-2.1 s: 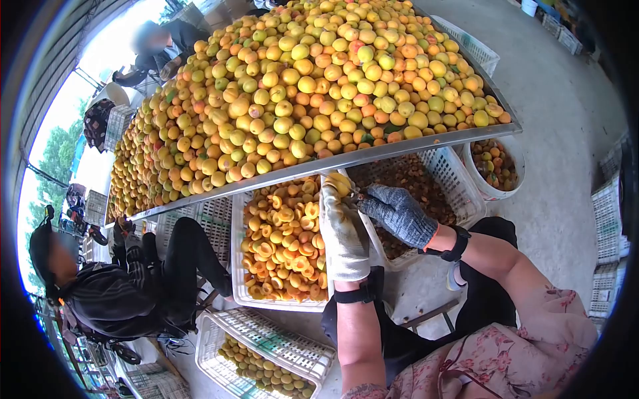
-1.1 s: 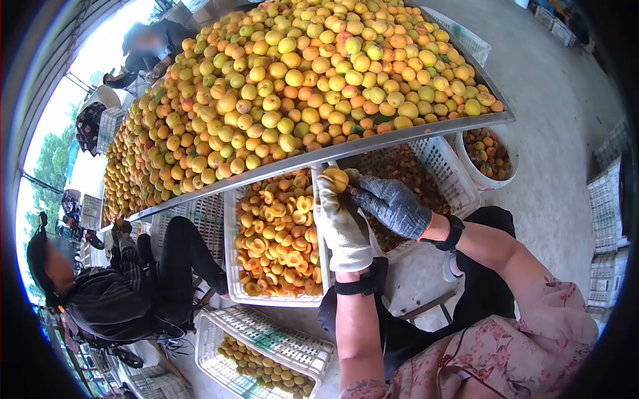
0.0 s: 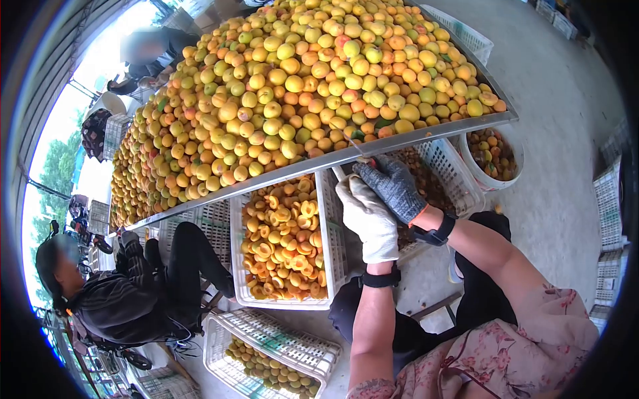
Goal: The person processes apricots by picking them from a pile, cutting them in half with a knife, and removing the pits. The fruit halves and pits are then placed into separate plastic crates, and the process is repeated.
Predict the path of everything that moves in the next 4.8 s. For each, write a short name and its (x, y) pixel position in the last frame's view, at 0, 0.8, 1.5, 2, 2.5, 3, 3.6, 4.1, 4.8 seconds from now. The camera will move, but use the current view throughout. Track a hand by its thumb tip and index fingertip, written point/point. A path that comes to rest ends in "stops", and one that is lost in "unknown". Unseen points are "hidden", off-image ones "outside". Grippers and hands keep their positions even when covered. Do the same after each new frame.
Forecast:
red-handled curved knife: (363, 157) (382, 130) (405, 112) (415, 111) (422, 115) (404, 118) (391, 130) (395, 121) (312, 73)
yellow apricot: hidden (355, 195) (373, 198) (382, 196) (403, 181) (362, 189) (379, 193) hidden hidden
left hand: (355, 179)/(353, 175) (329, 187)/(364, 179) (358, 195)/(375, 183) (361, 186)/(381, 184) (385, 174)/(394, 179) (338, 183)/(368, 173) (399, 184)/(383, 176) (368, 195)/(364, 198) (307, 193)/(273, 190)
right hand: (360, 169)/(359, 167) (381, 146)/(370, 143) (383, 136)/(381, 125) (409, 117)/(397, 134) (416, 117)/(405, 132) (404, 128)/(394, 136) (393, 142)/(382, 144) (391, 138)/(382, 139) (308, 85)/(314, 79)

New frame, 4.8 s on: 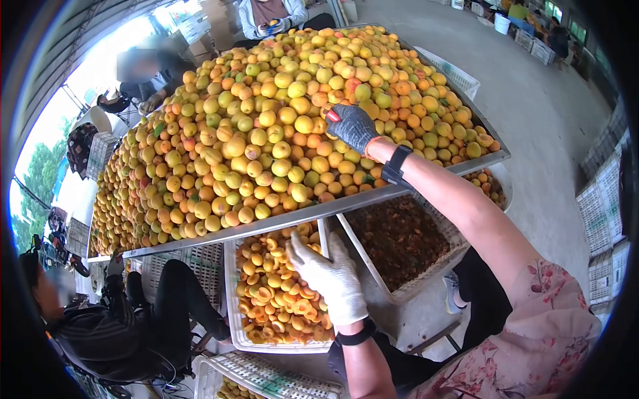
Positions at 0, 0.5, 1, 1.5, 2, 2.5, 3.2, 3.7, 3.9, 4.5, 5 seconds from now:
red-handled curved knife: (329, 115) (303, 118) (302, 120) (303, 122) (302, 131) (303, 133) (376, 216) (385, 255) (387, 253) (381, 241) (379, 244)
yellow apricot: hidden hidden hidden hidden hidden (304, 145) (352, 245) (348, 239) (356, 239) (360, 232) (356, 232)
left hand: (331, 239)/(294, 235) (335, 228)/(301, 220) (328, 224)/(301, 218) (329, 221)/(303, 216) (339, 219)/(313, 214) (336, 230)/(319, 222) (356, 265)/(335, 232) (343, 254)/(337, 230) (346, 254)/(349, 230) (359, 240)/(356, 224) (346, 240)/(354, 225)
right hand: (325, 127)/(330, 121) (314, 137)/(315, 120) (315, 139)/(314, 122) (315, 138)/(313, 120) (320, 148)/(312, 137) (304, 159)/(307, 145) (381, 251)/(378, 214) (401, 269)/(397, 253) (404, 268)/(397, 256) (393, 252)/(389, 244) (389, 254)/(388, 244)

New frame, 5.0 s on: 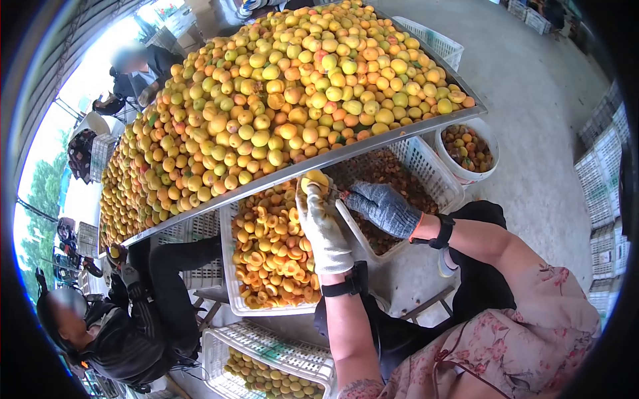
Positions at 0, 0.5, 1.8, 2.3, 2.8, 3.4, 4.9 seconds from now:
red-handled curved knife: (338, 194) (340, 190) (354, 152) (374, 130) (353, 148) (395, 114) (392, 110)
yellow apricot: (315, 183) (324, 181) hidden (341, 190) (348, 188) (355, 187) hidden
left hand: (304, 189)/(313, 177) (312, 182)/(322, 167) (343, 176)/(346, 172) (320, 180)/(350, 180) (326, 199)/(332, 187) (341, 182)/(357, 172) (353, 159)/(355, 152)
right hand: (347, 202)/(349, 194) (350, 197)/(350, 192) (349, 164)/(353, 164) (372, 143)/(361, 143) (349, 162)/(343, 160) (384, 115)/(385, 137) (379, 118)/(378, 128)

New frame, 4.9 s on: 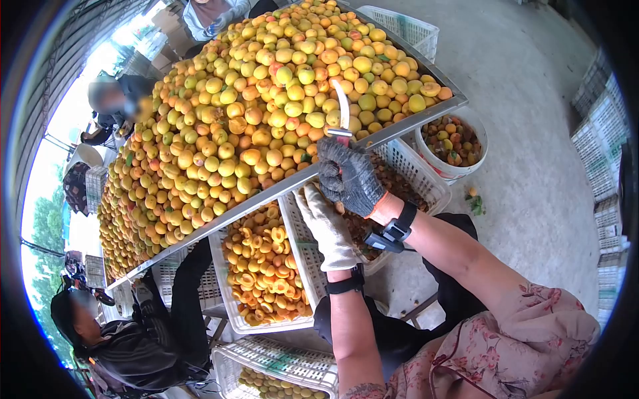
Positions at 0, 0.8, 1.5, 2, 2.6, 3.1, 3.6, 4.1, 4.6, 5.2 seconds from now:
red-handled curved knife: (342, 130) (243, 151) (268, 190) (285, 222) (291, 212) (294, 213) (291, 213) (299, 187) (304, 176) (219, 171)
small orange apricot: hidden hidden (266, 215) (254, 216) (269, 209) (268, 212) (269, 211) (297, 207) (290, 208) (275, 239)
left hand: (309, 188)/(313, 177) (238, 236)/(232, 233) (252, 232)/(249, 211) (246, 231)/(247, 205) (263, 217)/(262, 201) (257, 221)/(271, 207) (257, 219)/(272, 209) (299, 215)/(290, 201) (291, 216)/(291, 202) (256, 241)/(276, 226)
right hand: (328, 141)/(329, 153) (245, 156)/(254, 151) (276, 227)/(267, 192) (299, 234)/(295, 221) (299, 222)/(301, 215) (302, 226)/(302, 214) (300, 228)/(303, 217) (304, 200)/(302, 204) (297, 204)/(300, 198) (221, 189)/(228, 191)

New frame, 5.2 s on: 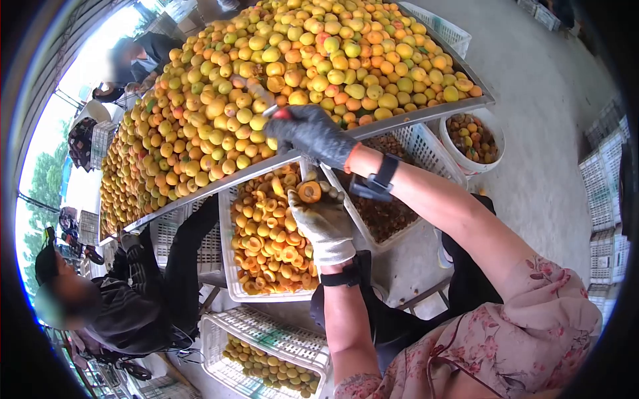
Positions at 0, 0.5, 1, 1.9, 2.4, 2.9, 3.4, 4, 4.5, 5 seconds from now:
red-handled curved knife: (271, 109) (345, 100) (349, 104) (286, 89) (297, 85) (288, 94) (282, 115) (315, 157) (318, 173) (319, 172)
small orange apricot: (310, 192) (334, 182) hidden hidden hidden hidden hidden hidden hidden hidden
large yellow-orange apricot: hidden hidden hidden hidden (292, 114) (287, 119) (284, 130) (277, 174) (284, 172) (287, 172)
left hand: (289, 191)/(313, 179) (311, 177)/(328, 164) (322, 166)/(335, 153) (275, 188)/(256, 189) (284, 180)/(277, 173) (291, 180)/(291, 173) (272, 179)/(263, 169) (256, 193)/(267, 166) (260, 187)/(274, 163) (282, 182)/(283, 156)
right hand: (270, 126)/(274, 131) (324, 115)/(324, 119) (334, 130)/(333, 128) (296, 98)/(295, 90) (301, 103)/(300, 89) (287, 118)/(295, 98) (286, 141)/(284, 108) (330, 175)/(325, 156) (335, 184)/(328, 172) (335, 184)/(331, 170)

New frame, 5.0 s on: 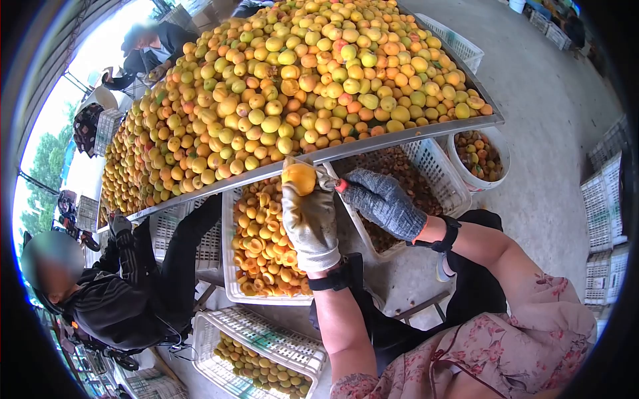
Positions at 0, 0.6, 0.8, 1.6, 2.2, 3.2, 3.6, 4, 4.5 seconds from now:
red-handled curved knife: (332, 182) (336, 188) (340, 185) (342, 184) (350, 182) (376, 172) (378, 135) (364, 146) (365, 151)
large yellow-orange apricot: (299, 179) (306, 176) (318, 175) (326, 175) (330, 171) (301, 170) (373, 165) (371, 173) (368, 182)
left hand: (294, 189)/(296, 163) (312, 182)/(303, 162) (325, 181)/(312, 160) (317, 177)/(330, 166) (313, 174)/(329, 161) (288, 177)/(308, 163) (379, 163)/(370, 155) (354, 164)/(360, 160) (347, 168)/(361, 160)
right hand: (347, 195)/(343, 180) (351, 202)/(350, 190) (351, 198)/(350, 189) (352, 194)/(352, 185) (360, 190)/(361, 186) (383, 182)/(378, 175) (377, 148)/(373, 149) (362, 156)/(369, 159) (364, 156)/(365, 152)

